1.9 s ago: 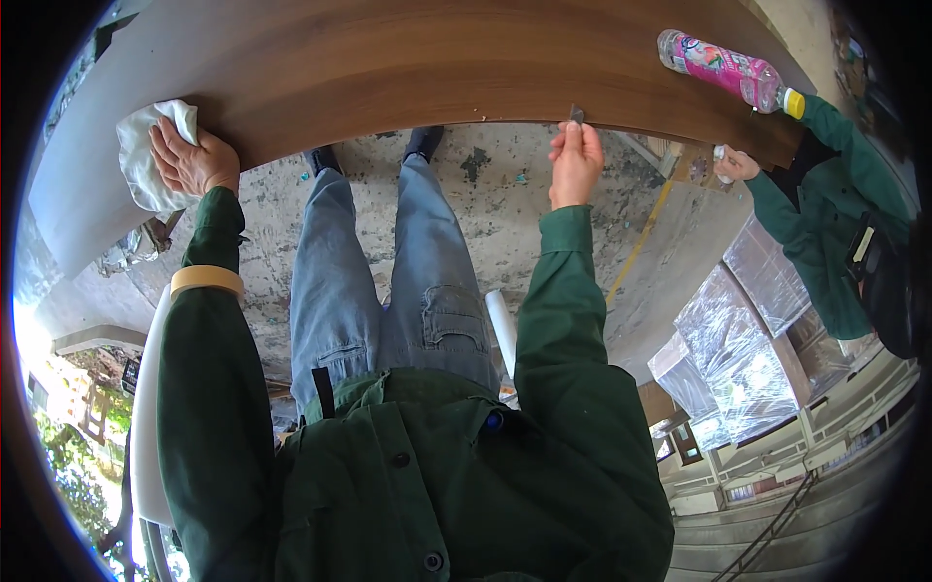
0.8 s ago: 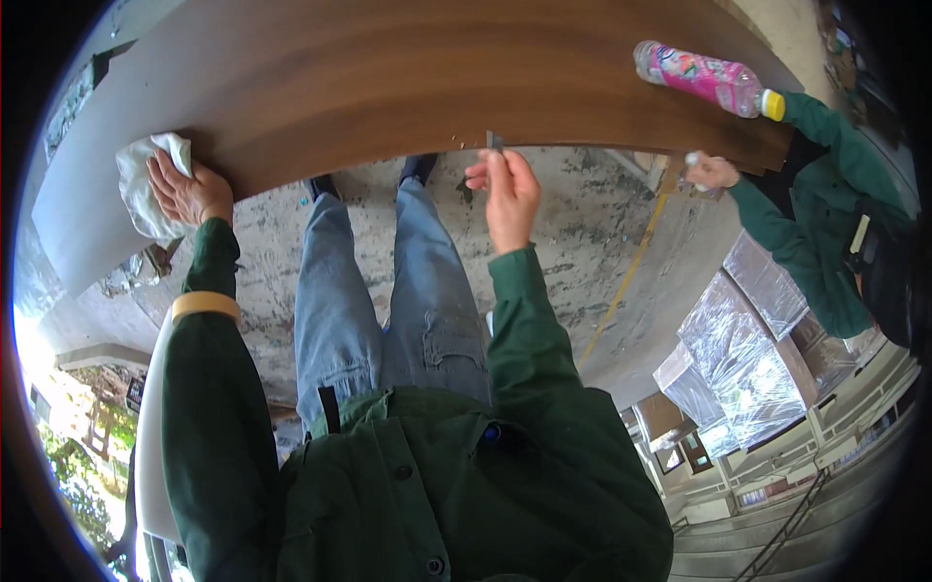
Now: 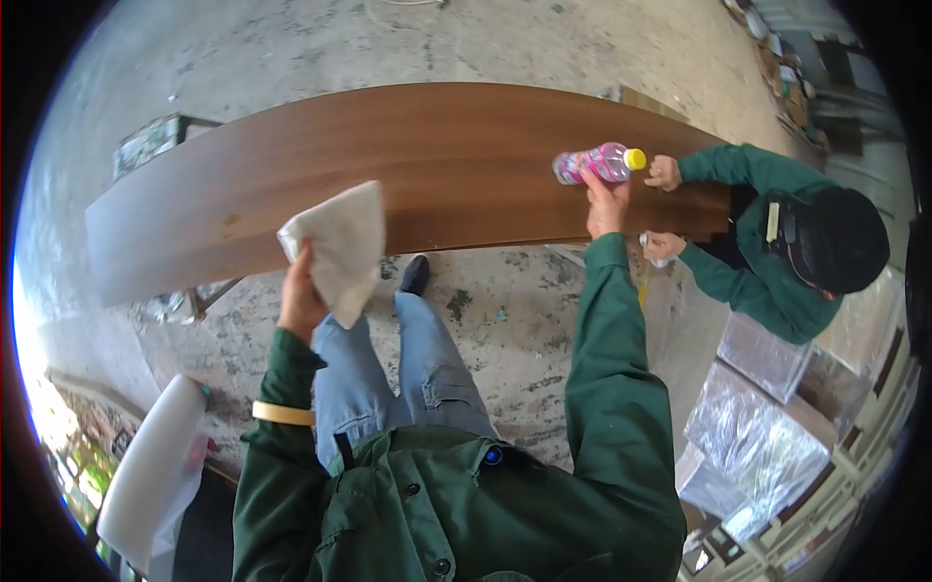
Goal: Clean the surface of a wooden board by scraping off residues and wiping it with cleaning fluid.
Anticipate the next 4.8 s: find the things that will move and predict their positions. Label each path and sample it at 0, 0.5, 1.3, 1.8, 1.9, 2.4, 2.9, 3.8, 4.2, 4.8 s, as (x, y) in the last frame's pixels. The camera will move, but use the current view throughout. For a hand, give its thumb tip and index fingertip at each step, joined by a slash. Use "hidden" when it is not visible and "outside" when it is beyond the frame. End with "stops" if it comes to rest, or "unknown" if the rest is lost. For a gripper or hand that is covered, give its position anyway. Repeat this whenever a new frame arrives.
white cloth: (339, 244) (380, 264) (417, 285) (416, 277) (416, 278) (411, 278) (309, 208) (411, 231) (333, 241) (441, 229)
small metal scraper blade: hidden hidden hidden hidden hidden hidden hidden (537, 317) (513, 298) (545, 254)
pink-labeled plastic bottle with yellow cap: (597, 164) (505, 299) (484, 385) (488, 388) (488, 388) (492, 333) (576, 168) stops
left hand: (305, 240)/(332, 232) (347, 252)/(382, 240) (386, 269)/(420, 267) (384, 263)/(418, 259) (384, 263)/(418, 258) (372, 261)/(409, 254) (306, 242)/(311, 231) (419, 273)/(444, 243) (350, 289)/(367, 247) (446, 271)/(475, 245)
right hand: (583, 170)/(610, 153) (500, 318)/(509, 270) (475, 366)/(470, 355) (477, 368)/(472, 362) (478, 368)/(473, 362) (491, 342)/(488, 318) (560, 176)/(584, 156) (531, 318)/(531, 308) (513, 291)/(507, 285) (544, 261)/(536, 261)

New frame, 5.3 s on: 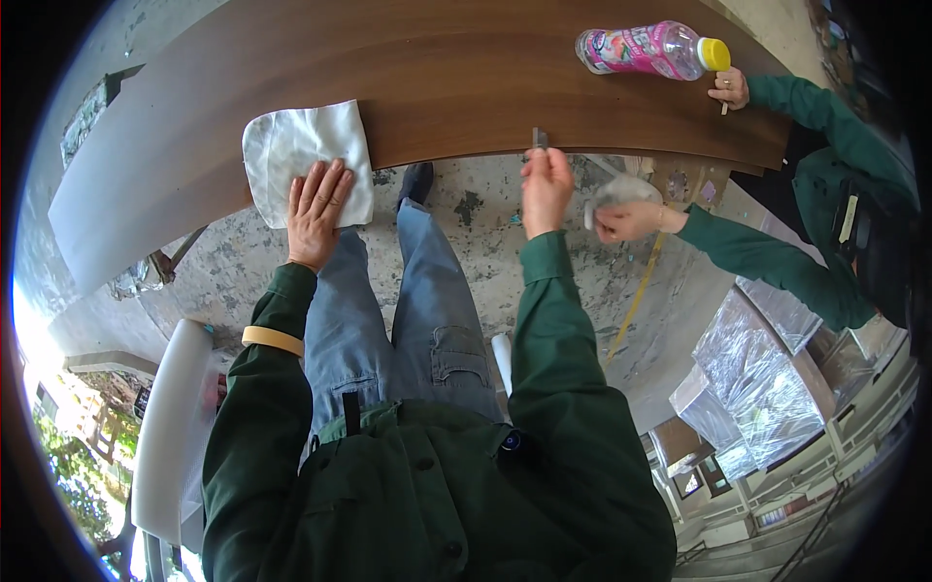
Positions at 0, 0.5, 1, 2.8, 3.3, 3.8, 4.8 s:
white cloth: (306, 160) (306, 159) (306, 161) (131, 205) stops
small metal scraper blade: (540, 140) (542, 139) (517, 140) (425, 154) (408, 157) (462, 148) (365, 166)
left hand: (330, 211)/(349, 171) (332, 210)/(351, 169) (329, 209)/(350, 171) (158, 187)/(133, 175) (165, 180)/(136, 171) stops
right hand: (538, 151)/(528, 155) (539, 150)/(529, 157) (516, 152)/(507, 157) (424, 162)/(416, 166) (405, 166)/(398, 170) (458, 157)/(450, 162) (363, 177)/(359, 183)

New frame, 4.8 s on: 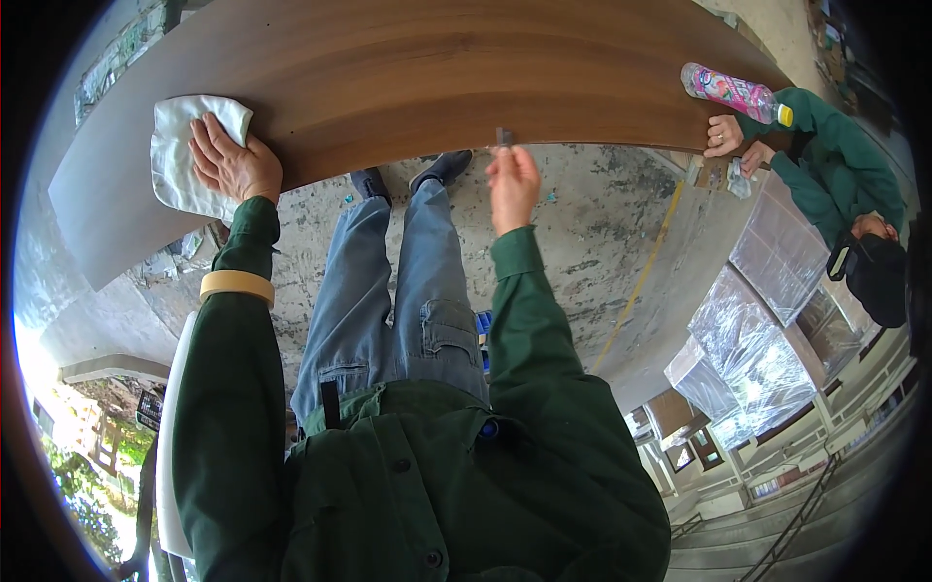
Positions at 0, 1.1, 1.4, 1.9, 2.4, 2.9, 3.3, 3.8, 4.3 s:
white cloth: (194, 154) (193, 133) (194, 135) (196, 136) (197, 140) (202, 140) (199, 144) stops
small metal scraper blade: (504, 138) (418, 153) (460, 146) (433, 152) (403, 158) (346, 177) (366, 168) (505, 144) (464, 169)
left hand: (248, 130)/(205, 112) (246, 137)/(222, 101) (247, 140)/(223, 100) (252, 145)/(227, 100) (253, 143)/(227, 100) (255, 138)/(230, 98) (250, 140)/(226, 99) stops
right hand: (502, 149)/(494, 153) (421, 164)/(413, 168) (457, 156)/(449, 160) (428, 164)/(421, 169) (402, 171)/(399, 175) (356, 185)/(354, 192) (370, 177)/(366, 184) (497, 154)/(488, 159) (464, 181)/(455, 183)

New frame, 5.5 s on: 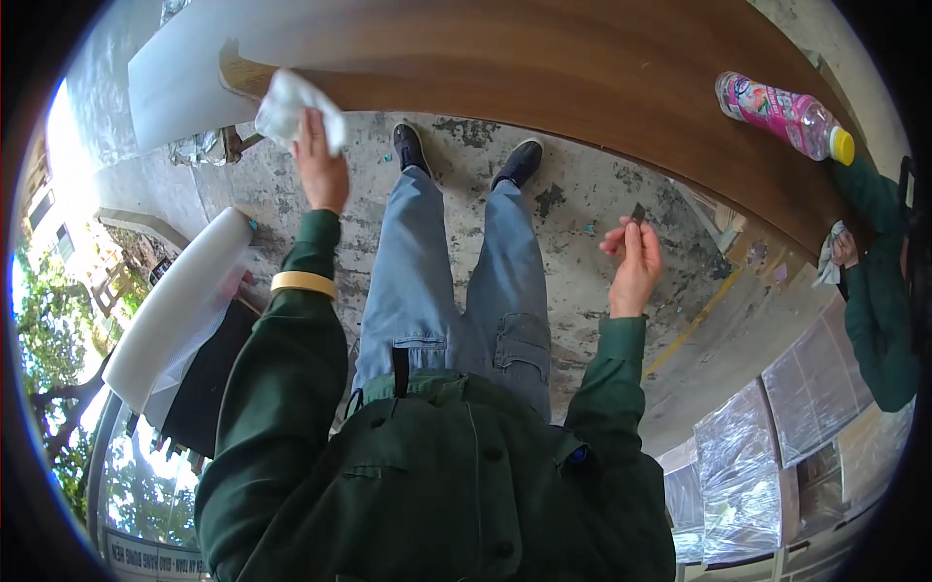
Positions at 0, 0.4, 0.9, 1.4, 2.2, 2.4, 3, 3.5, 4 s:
white cloth: (297, 111) (508, 122) (297, 132) (345, 121) (403, 127) (391, 126) (396, 121) (410, 128) (463, 129)
small metal scraper blade: (636, 215) (658, 90) (649, 69) (662, 74) (657, 71) (654, 69) (659, 65) stops
left hand: (331, 146)/(317, 108) (558, 149)/(549, 121) (307, 115)/(301, 112) (318, 99)/(325, 101) (378, 106)/(380, 109) (366, 109)/(370, 110) (379, 106)/(376, 107) (386, 108)/(390, 111) (445, 110)/(436, 107)
right hand: (635, 226)/(624, 220) (637, 93)/(636, 87) (630, 71)/(631, 78) (642, 76)/(646, 84) (633, 71)/(636, 81) (630, 65)/(631, 78) (638, 61)/(633, 76) (634, 61)/(630, 75) (642, 63)/(636, 77)

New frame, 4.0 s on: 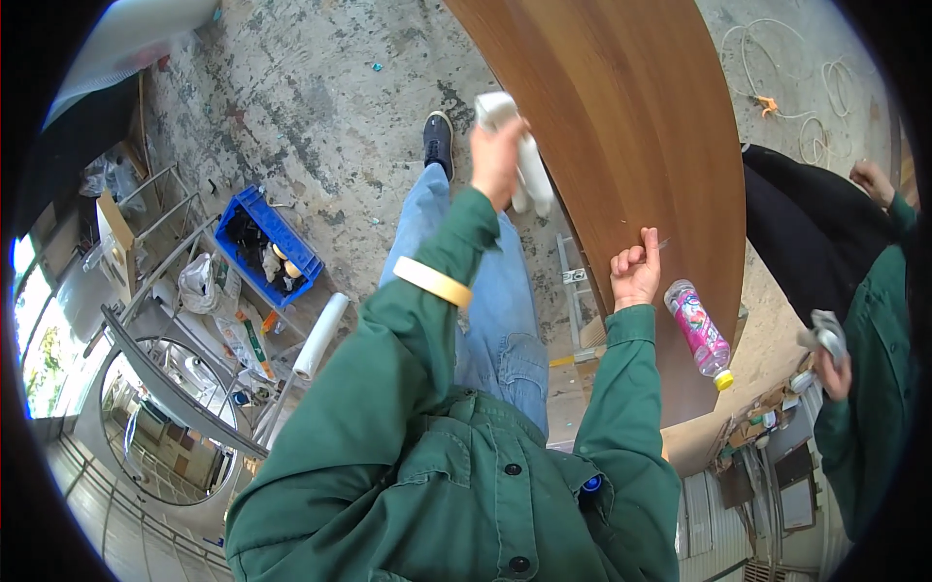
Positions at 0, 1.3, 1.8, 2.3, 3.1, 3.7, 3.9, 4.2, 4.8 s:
white cloth: (515, 145) (470, 36) (562, 260) (487, 102) (547, 174) stops
small metal scraper blade: (661, 244) (663, 243) (661, 243) (664, 241) (507, 33) (485, 21) (478, 17) (481, 35) (517, 94)
left hand: (523, 121)/(516, 109) (478, 69)/(476, 23) (540, 271)/(563, 253) (508, 83)/(501, 84) (562, 177)/(551, 173) stops
right hand: (656, 230)/(641, 230) (656, 229)/(642, 228) (656, 228)/(642, 227) (661, 232)/(643, 227) (516, 41)/(506, 31) (501, 20)/(490, 15) (494, 19)/(481, 13) (497, 34)/(484, 30) (532, 95)/(519, 87)

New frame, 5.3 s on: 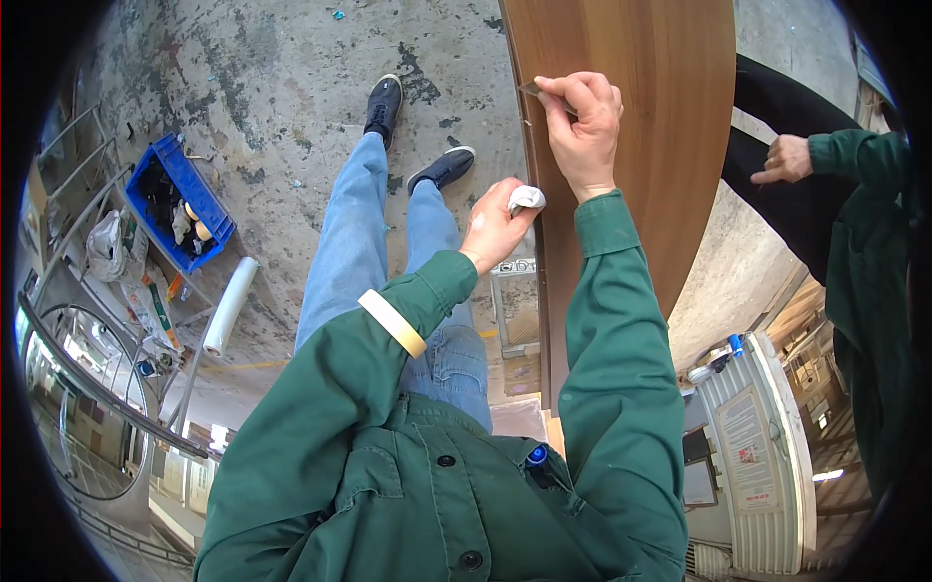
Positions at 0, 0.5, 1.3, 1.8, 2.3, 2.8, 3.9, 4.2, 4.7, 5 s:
white cloth: (526, 199) (450, 197) (512, 226) (501, 54) outside (514, 120) (533, 285) stops
small metal scraper blade: (532, 90) (533, 160) (582, 219) (581, 225) (582, 224) (585, 223) (552, 202) (538, 183) (538, 216) (545, 202)
left hand: (538, 209)/(527, 200) (460, 172)/(453, 170) (535, 209)/(524, 199) (498, 102)/(502, 87) (496, 17)/outside (510, 154)/(515, 138) (534, 312)/(546, 306) stops
right hand: (547, 94)/(541, 88) (545, 163)/(539, 157) (581, 225)/(587, 217) (583, 219)/(591, 211) (585, 218)/(592, 211) (590, 215)/(596, 206) (555, 200)/(552, 197) (549, 184)/(548, 183) (544, 218)/(543, 217) (551, 205)/(551, 204)

